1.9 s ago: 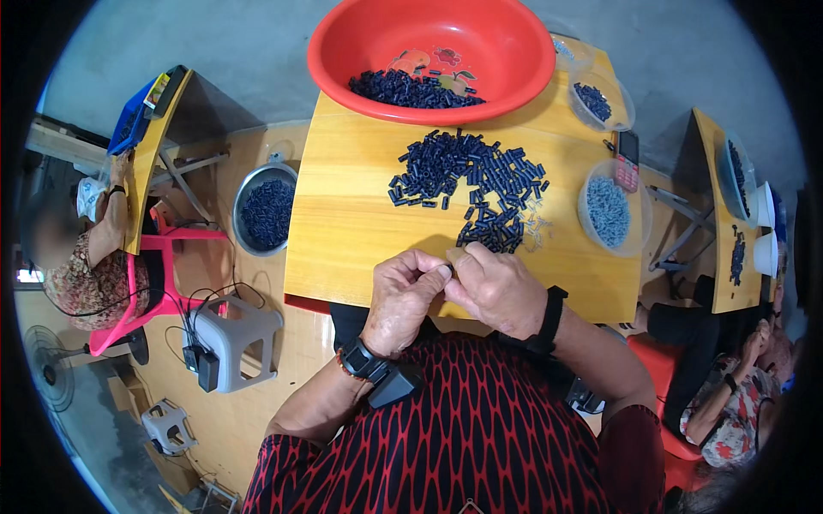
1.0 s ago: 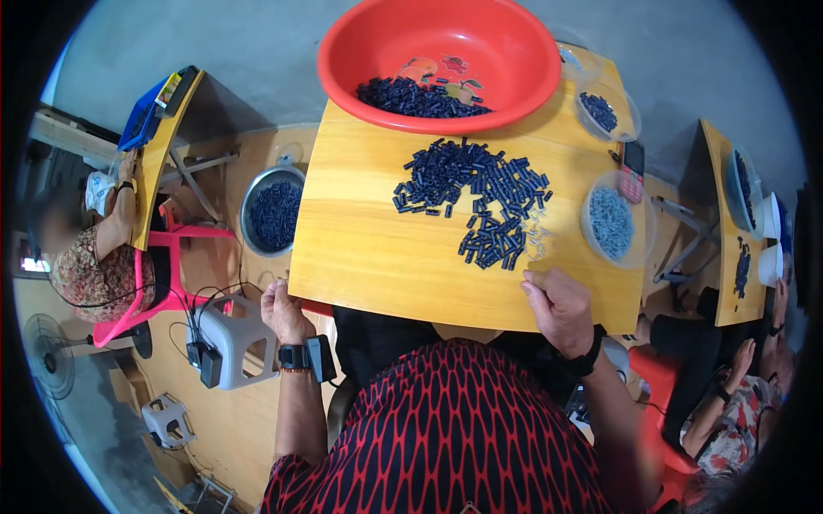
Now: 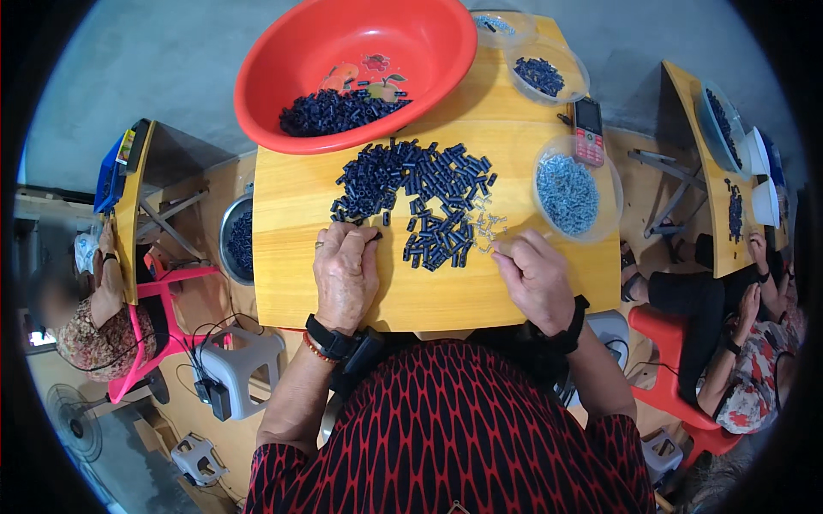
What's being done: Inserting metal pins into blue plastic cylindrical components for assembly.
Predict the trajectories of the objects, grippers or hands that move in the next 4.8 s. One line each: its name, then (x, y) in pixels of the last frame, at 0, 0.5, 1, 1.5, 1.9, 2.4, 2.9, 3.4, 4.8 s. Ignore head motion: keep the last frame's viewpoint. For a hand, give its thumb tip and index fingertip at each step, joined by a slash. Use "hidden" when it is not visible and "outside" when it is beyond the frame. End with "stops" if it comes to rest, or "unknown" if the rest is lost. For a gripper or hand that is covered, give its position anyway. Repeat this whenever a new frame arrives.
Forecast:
blue plastic cylinder: (377, 236) (371, 236) (377, 262) (385, 270) (395, 275) (391, 278) (395, 275) (395, 277) (347, 261)
left hand: (368, 243)/(372, 232) (366, 244)/(365, 238) (376, 268)/(373, 252) (371, 272)/(371, 267) (381, 277)/(382, 273) (383, 280)/(378, 271) (393, 278)/(392, 266) (390, 281)/(387, 276) (347, 264)/(347, 257)
right hand: (501, 257)/(511, 259) (492, 257)/(504, 257) (482, 284)/(474, 276) (408, 277)/(404, 270) (408, 270)/(405, 264) (404, 279)/(402, 273) (417, 273)/(412, 268) (405, 277)/(401, 270) (401, 211)/(388, 203)

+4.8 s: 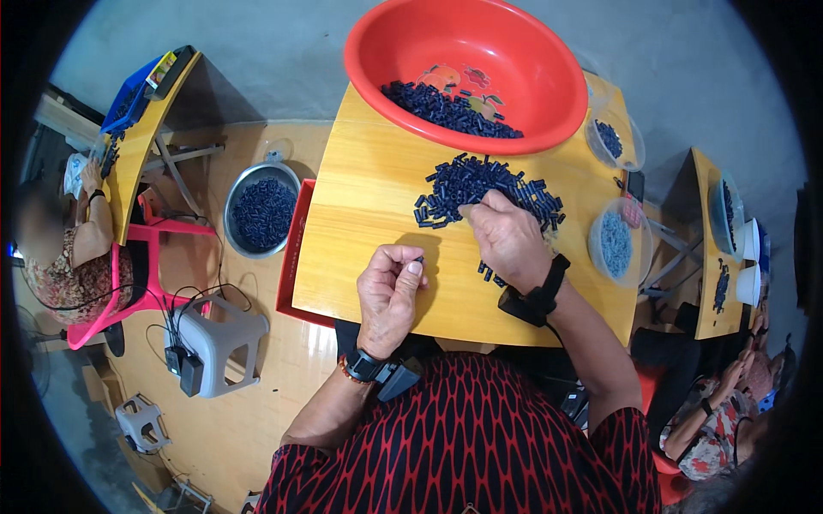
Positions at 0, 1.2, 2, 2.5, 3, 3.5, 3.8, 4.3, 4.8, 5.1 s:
blue plastic cylinder: (419, 260) hidden (423, 255) (469, 282) (478, 283) (480, 280) stops
blue plastic cylinder: hidden hidden (491, 254) (485, 270) (484, 274) (484, 272) (485, 272) (482, 275) (486, 278) (490, 280)
left hand: (420, 262)/(419, 255) (429, 255)/(425, 230) (423, 256)/(421, 251) (465, 282)/(463, 276) (472, 285)/(471, 277) (474, 282)/(470, 277) (479, 282)/(474, 278) (481, 285)/(473, 284) (473, 285)/(470, 279) (478, 285)/(474, 269)
right hand: (483, 224)/(470, 213) (475, 233)/(475, 231) (501, 256)/(497, 232) (499, 277)/(492, 265) (493, 275)/(488, 266) (494, 272)/(489, 262) (497, 273)/(492, 262) (492, 278)/(488, 271) (488, 296)/(487, 267) (476, 302)/(480, 267)

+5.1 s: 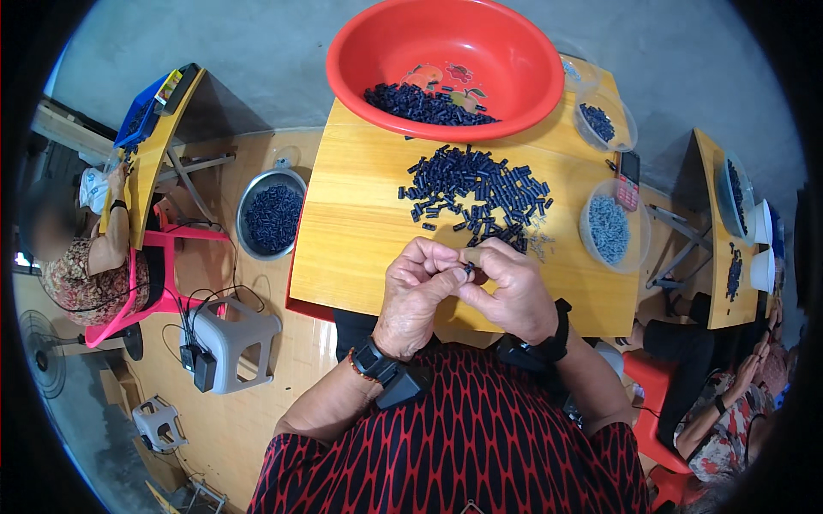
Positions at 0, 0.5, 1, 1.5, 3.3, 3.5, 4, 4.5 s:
blue plastic cylinder: (437, 252) (437, 252) (437, 252) (439, 260) (452, 282) stops
left hand: (459, 271)/(454, 255) (450, 282)/(451, 288) (435, 296)/(437, 301) (262, 285)/(261, 289) (457, 283)/(458, 276) stops
right hand: (458, 288)/(460, 253) (452, 293)/(465, 284) (438, 309)/(448, 299) (449, 267)/(445, 260) (529, 281)/(532, 280) (502, 291)/(501, 284) (471, 277)/(468, 270) (467, 277)/(469, 278)

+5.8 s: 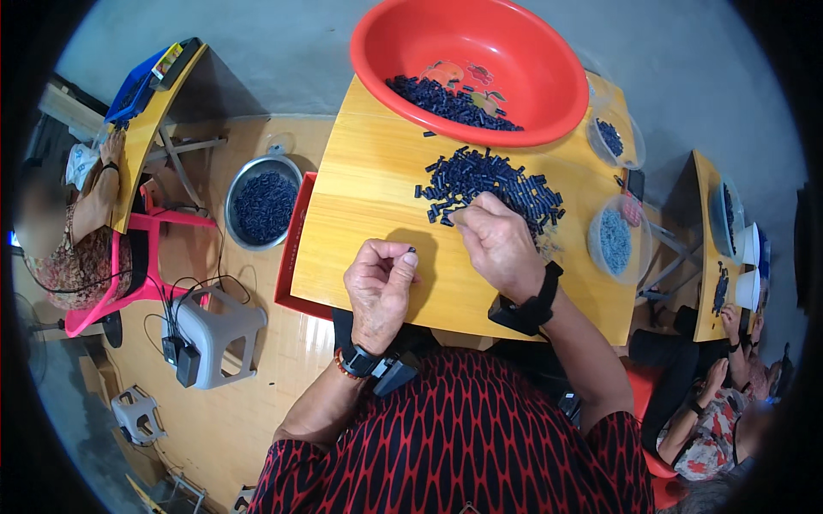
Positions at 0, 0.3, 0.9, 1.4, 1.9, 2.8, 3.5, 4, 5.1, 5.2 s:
blue plastic cylinder: (411, 251) (410, 246) (414, 248) (417, 253) (444, 269) hidden (469, 282) hidden hidden hidden
left hand: (414, 256)/(408, 253) (411, 252)/(405, 250) (414, 253)/(409, 249) (416, 257)/(413, 252) (444, 272)/(442, 268) (454, 278)/(455, 273) (461, 283)/(464, 287) (459, 294)/(461, 297) (277, 285)/(281, 286) (284, 286)/(290, 285)
right hand: (469, 227)/(465, 226) (461, 225)/(463, 229) (470, 236)/(466, 228) (465, 251)/(459, 246) (461, 268)/(457, 257) (469, 278)/(461, 268) (465, 299)/(468, 270) (462, 308)/(475, 295) (551, 278)/(559, 274) (551, 277)/(559, 275)

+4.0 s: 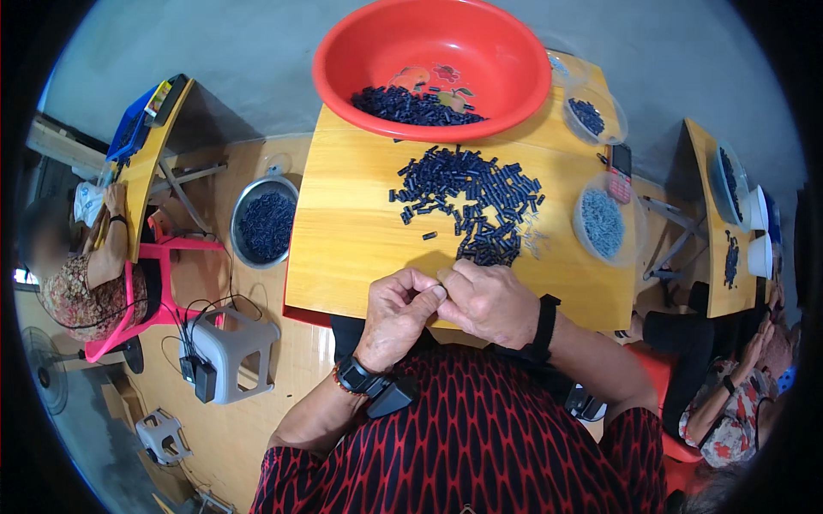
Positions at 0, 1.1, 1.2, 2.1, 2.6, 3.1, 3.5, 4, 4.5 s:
blue plastic cylinder: (430, 235) (430, 235) (430, 235) (429, 237) (425, 241) (423, 254) (441, 265) stops
left hand: (439, 291)/(441, 294) (279, 298)/(284, 298) (287, 299)/(292, 297) (418, 245)/(423, 237) (419, 245)/(424, 237) (423, 261)/(420, 252) (440, 267)/(438, 261) stops
right hand: (442, 304)/(455, 291) (538, 267)/(546, 262) (538, 266)/(546, 263) (540, 271)/(544, 268) (544, 275)/(539, 269) (542, 269)/(543, 265) (486, 257)/(483, 253) (451, 255)/(451, 253) (448, 257)/(448, 254)

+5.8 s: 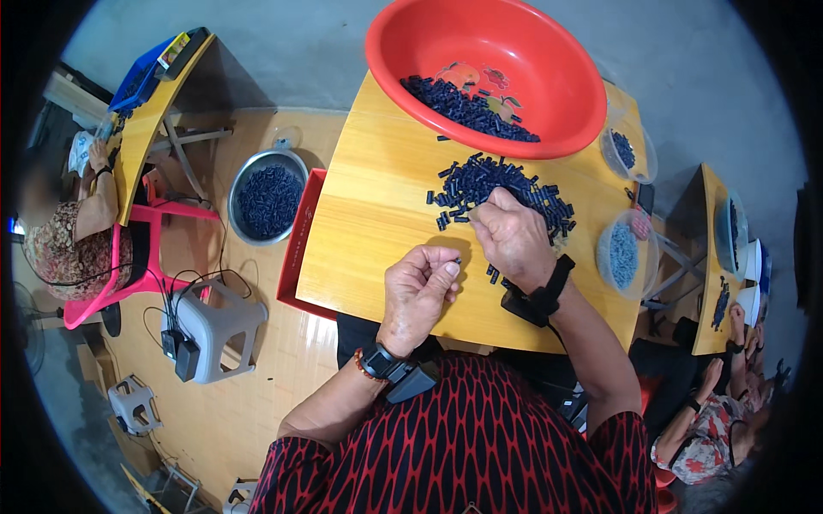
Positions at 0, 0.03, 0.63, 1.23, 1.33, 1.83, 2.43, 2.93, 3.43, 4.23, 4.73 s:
blue plastic cylinder: (457, 260) (456, 260) (459, 267) (478, 278) (477, 277) (475, 277) (478, 275) (477, 276) (477, 276) (478, 275) (479, 285)
blue plastic cylinder: hidden hidden (507, 254) (485, 271) (484, 272) (482, 274) (485, 270) (483, 270) (481, 272) hidden hidden
left hand: (455, 263)/(453, 260) (456, 264)/(454, 260) (458, 270)/(457, 264) (476, 281)/(477, 277) (475, 282)/(476, 277) (475, 282)/(475, 277) (476, 278)/(476, 277) (476, 279)/(477, 277) (475, 279)/(476, 277) (475, 277)/(476, 275) (471, 292)/(475, 293)
right hand: (480, 224)/(483, 224) (480, 224)/(483, 224) (516, 259)/(511, 244) (492, 274)/(486, 264) (490, 275)/(484, 263) (486, 279)/(487, 271) (494, 275)/(487, 268) (492, 273)/(491, 271) (491, 270)/(489, 271) (490, 285)/(490, 270) (479, 306)/(482, 279)

